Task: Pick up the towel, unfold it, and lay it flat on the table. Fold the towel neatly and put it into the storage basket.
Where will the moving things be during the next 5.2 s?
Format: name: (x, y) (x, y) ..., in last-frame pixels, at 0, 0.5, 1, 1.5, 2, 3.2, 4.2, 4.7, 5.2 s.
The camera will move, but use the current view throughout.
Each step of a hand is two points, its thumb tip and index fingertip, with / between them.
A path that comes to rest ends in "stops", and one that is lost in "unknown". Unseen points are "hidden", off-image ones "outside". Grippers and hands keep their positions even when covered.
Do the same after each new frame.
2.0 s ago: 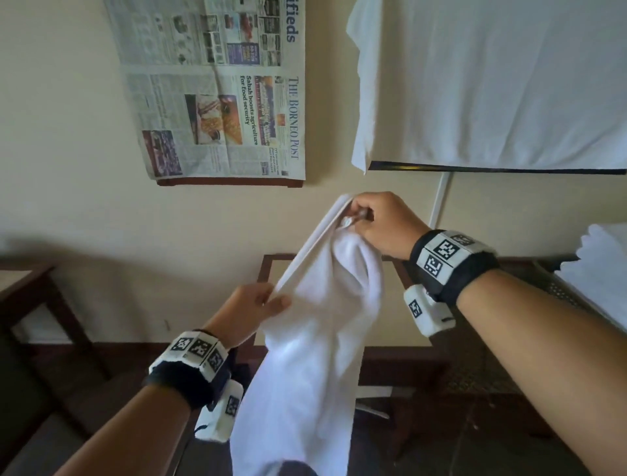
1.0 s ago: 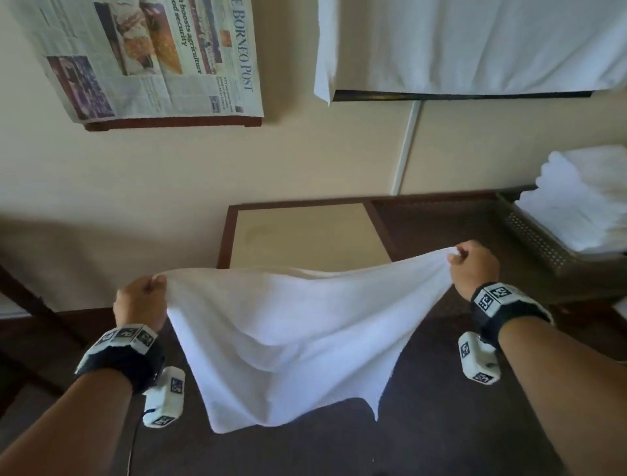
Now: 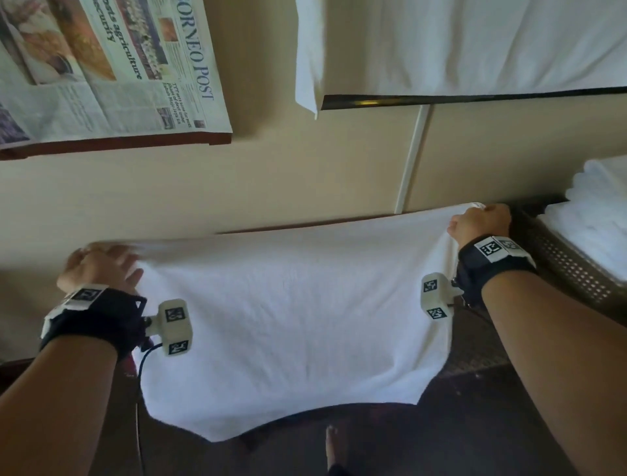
white hotel towel with gold lettering: (305, 347) (302, 281) (301, 296) (301, 298) (294, 294) (293, 296) (298, 291) (298, 268) (291, 285)

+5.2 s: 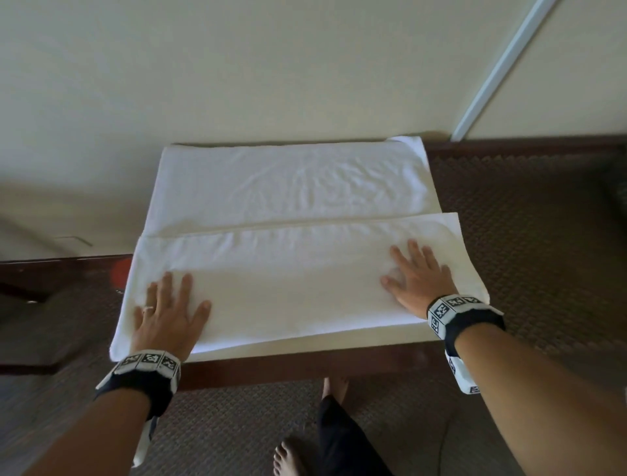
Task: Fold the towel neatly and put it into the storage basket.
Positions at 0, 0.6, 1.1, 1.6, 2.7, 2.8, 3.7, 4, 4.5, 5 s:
white hotel towel with gold lettering: (294, 245) (292, 275) (302, 251) (301, 258) (291, 320) (289, 322) (422, 229) (383, 239) (380, 237) (377, 244)
left hand: (206, 303)/(186, 273) (205, 275)/(197, 262) (221, 188)/(220, 161) (216, 184)/(209, 175) (202, 407)/(181, 392) (218, 393)/(188, 386) (345, 291)/(330, 262) (314, 254)/(307, 245) (307, 285)/(317, 255) (298, 284)/(311, 274)
right hand: (384, 277)/(394, 247) (397, 254)/(398, 247) (384, 184)/(371, 154) (405, 176)/(406, 172) (458, 379)/(457, 369) (454, 361)/(465, 371) (565, 148)/(585, 132) (457, 202)/(458, 180) (387, 312)/(384, 281) (396, 341)/(396, 319)

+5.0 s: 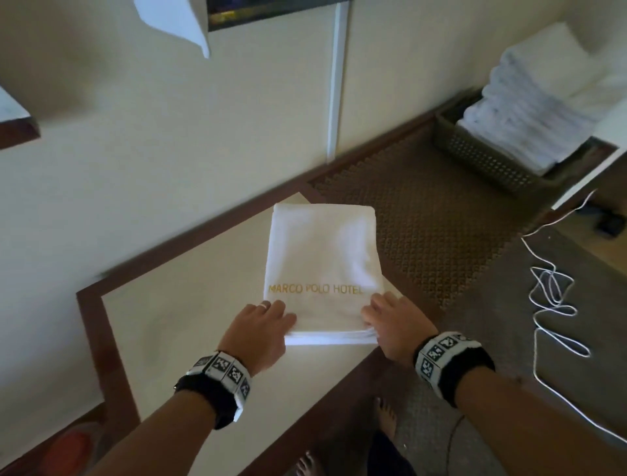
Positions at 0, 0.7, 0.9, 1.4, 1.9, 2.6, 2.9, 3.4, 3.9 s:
white hotel towel with gold lettering: (323, 273) (323, 273) (330, 267) (445, 208) outside outside outside (589, 50) (599, 53)
left hand: (277, 346)/(283, 330) (308, 304)/(281, 295) (317, 292)/(294, 282) (429, 208)/(410, 191) outside outside outside (594, 78)/(575, 80) (613, 88)/(588, 88)
right hand: (380, 342)/(371, 324) (346, 300)/(371, 292) (362, 284)/(375, 283) (483, 211)/(500, 212) outside outside outside outside/(617, 50) outside

